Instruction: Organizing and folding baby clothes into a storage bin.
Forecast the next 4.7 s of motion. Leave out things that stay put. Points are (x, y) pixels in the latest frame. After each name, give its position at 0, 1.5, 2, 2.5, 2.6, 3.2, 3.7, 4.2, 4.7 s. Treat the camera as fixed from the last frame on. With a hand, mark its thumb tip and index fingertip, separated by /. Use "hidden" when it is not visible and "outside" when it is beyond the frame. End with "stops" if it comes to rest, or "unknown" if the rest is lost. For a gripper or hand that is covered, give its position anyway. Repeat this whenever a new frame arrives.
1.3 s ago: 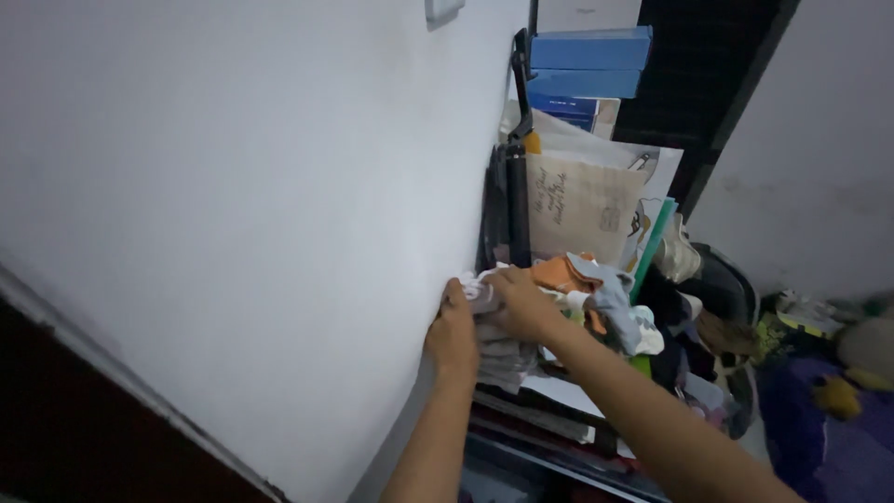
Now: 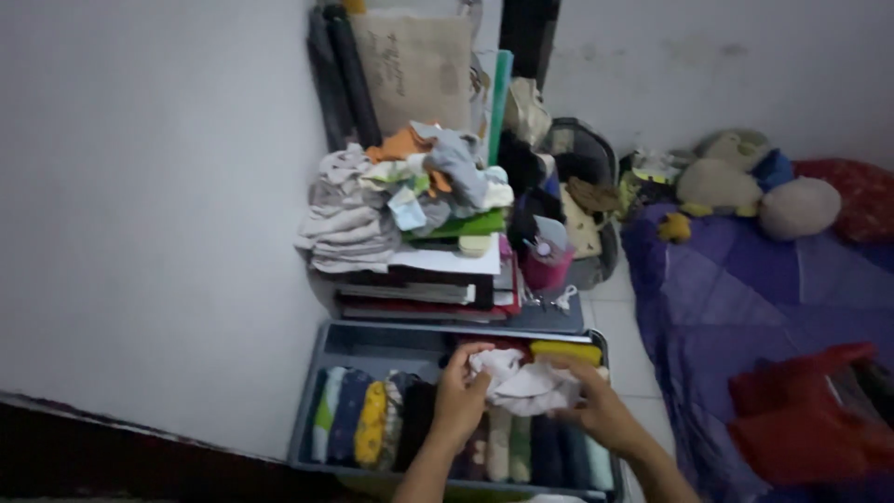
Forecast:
white baby undershirt: (524, 383) (514, 398) (524, 361) (532, 374) (531, 384) (530, 370) (520, 349) stops
small white baby garment: hidden hidden hidden hidden hidden hidden hidden (349, 174) (332, 163)
loose white baby garment: hidden hidden hidden hidden hidden hidden hidden (302, 162) (260, 146)
left hand: (491, 372)/(491, 349) (554, 433)/(556, 408) (505, 335)/(504, 324) (496, 407)/(499, 397) (499, 429)/(498, 424) (493, 345)/(486, 341) (412, 291)/(409, 289) (348, 197)/(323, 167) (347, 207)/(310, 179)
right hand: (551, 415)/(551, 362) (568, 433)/(575, 419) (558, 346)/(550, 333) (577, 416)/(543, 404) (573, 439)/(542, 422) (545, 352)/(550, 338) (514, 318)/(530, 299) (354, 169)/(337, 148) (349, 163)/(338, 152)

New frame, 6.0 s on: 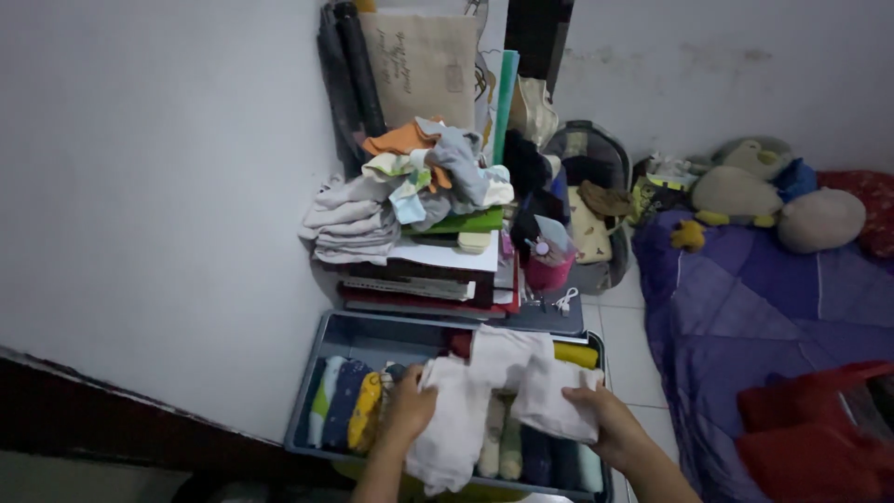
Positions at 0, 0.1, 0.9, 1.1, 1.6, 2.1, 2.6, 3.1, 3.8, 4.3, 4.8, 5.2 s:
small white baby garment: (556, 398) (549, 410) (524, 413) (516, 407) (497, 418) (506, 427) (509, 419) (514, 398) (538, 350) (546, 349) (521, 371) (520, 365)
loose white baby garment: (450, 422) (462, 444) (458, 468) stops
left hand: (443, 385)/(437, 368) (461, 388)/(454, 357) (514, 389)/(502, 375) (524, 397)/(509, 363) (433, 399)/(440, 385) (442, 425)/(441, 395) (444, 402)/(434, 405) (445, 392)/(434, 375) (554, 391)/(546, 331) (518, 346)/(519, 335) (510, 357)/(496, 340) (499, 341)/(487, 328)
right hand: (569, 391)/(559, 382) (561, 396)/(553, 383) (542, 390)/(530, 393) (520, 401)/(521, 391) (544, 410)/(550, 380) (550, 420)/(547, 414) (551, 417)/(550, 410) (576, 392)/(577, 383) (540, 361)/(537, 348) (574, 329)/(563, 325) (545, 382)/(542, 372) (546, 364)/(546, 357)

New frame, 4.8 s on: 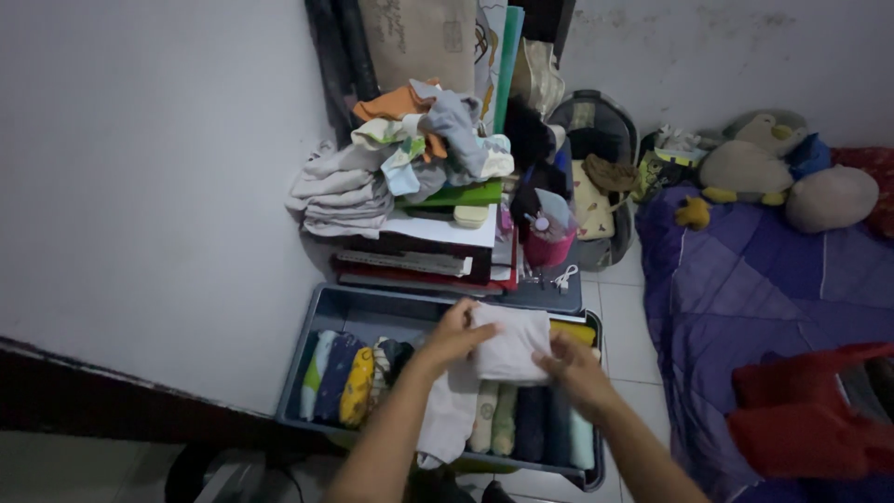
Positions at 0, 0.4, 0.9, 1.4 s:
loose white baby garment: (447, 412) (447, 412) (447, 412) (425, 405)
left hand: (500, 328)/(486, 312) (488, 312)/(477, 299) (482, 317)/(480, 308) (443, 359)/(434, 337)
right hand: (533, 354)/(532, 344) (536, 336)/(536, 330) (535, 356)/(531, 321) (524, 376)/(519, 334)

